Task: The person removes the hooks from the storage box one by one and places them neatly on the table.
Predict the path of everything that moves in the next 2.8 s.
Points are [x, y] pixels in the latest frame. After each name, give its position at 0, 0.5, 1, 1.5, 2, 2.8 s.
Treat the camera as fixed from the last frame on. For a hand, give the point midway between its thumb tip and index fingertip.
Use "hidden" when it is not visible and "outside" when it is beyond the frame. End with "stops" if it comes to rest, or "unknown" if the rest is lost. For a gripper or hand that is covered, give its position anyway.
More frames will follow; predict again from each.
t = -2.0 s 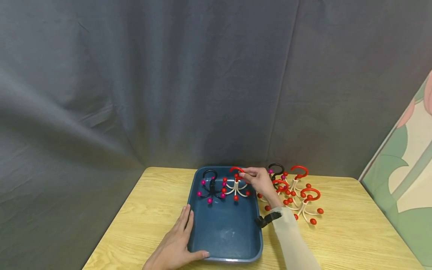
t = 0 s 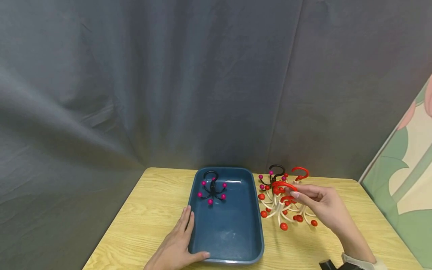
white and red claw hook: [279, 205] [282, 218] stops
right hand: [295, 192] [295, 205] [293, 207] [290, 207] [292, 207] [287, 193]

